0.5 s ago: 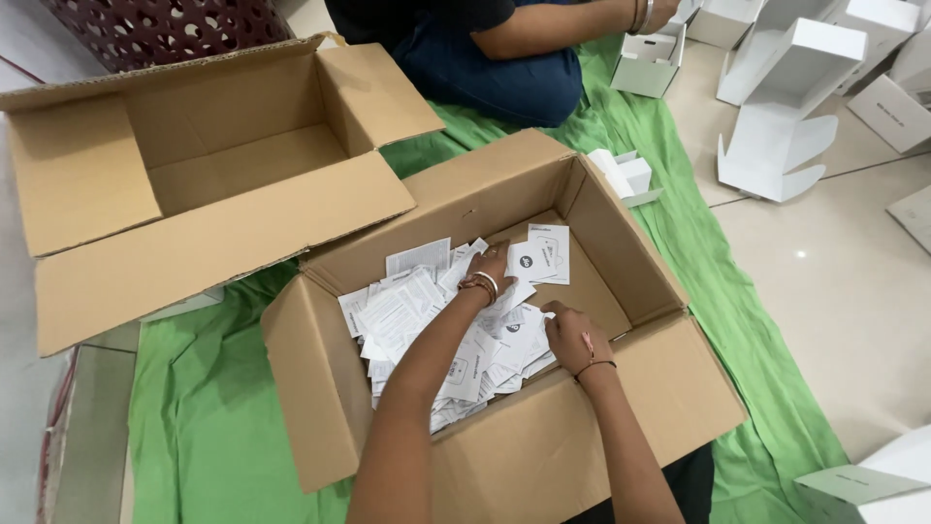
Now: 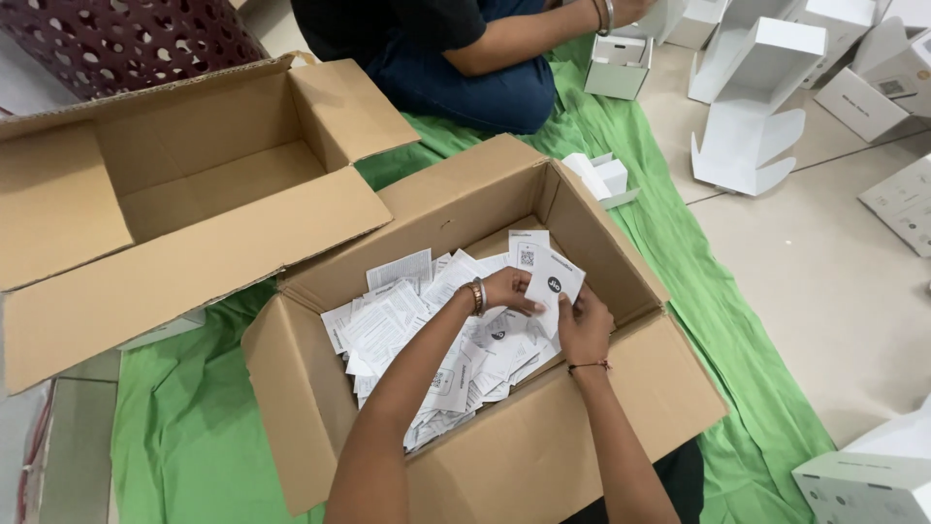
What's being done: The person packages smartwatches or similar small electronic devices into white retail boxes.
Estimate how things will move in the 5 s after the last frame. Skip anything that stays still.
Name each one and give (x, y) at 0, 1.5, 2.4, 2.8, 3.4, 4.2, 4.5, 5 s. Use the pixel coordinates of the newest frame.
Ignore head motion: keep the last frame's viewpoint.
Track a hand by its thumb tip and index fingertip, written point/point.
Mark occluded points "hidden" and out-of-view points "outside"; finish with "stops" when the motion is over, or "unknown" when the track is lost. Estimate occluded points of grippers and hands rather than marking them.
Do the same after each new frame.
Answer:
white Jio instruction leaflets: (553, 284) (627, 304) outside outside outside outside outside outside
white retail box with open lid: hidden outside (923, 500) outside (770, 508) (751, 503) (744, 501) (764, 489)
left hand: (537, 299)/(538, 288) (584, 295)/(601, 288) (892, 481)/(890, 460) outside (757, 514)/(754, 515) (730, 520)/(751, 506) (739, 522)/(761, 507) outside
right hand: (553, 294)/(577, 276) (634, 314)/(628, 305) outside outside outside outside outside outside

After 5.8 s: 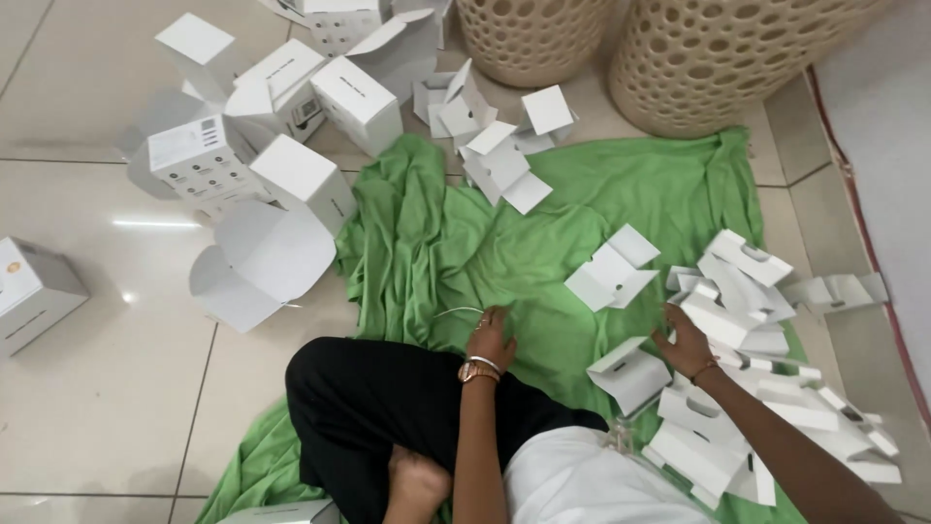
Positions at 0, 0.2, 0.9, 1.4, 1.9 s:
right hand: (651, 332)/(660, 302) (643, 327)/(641, 304) (604, 288)/(600, 281) (554, 207)/(550, 204) (806, 276)/(783, 272)

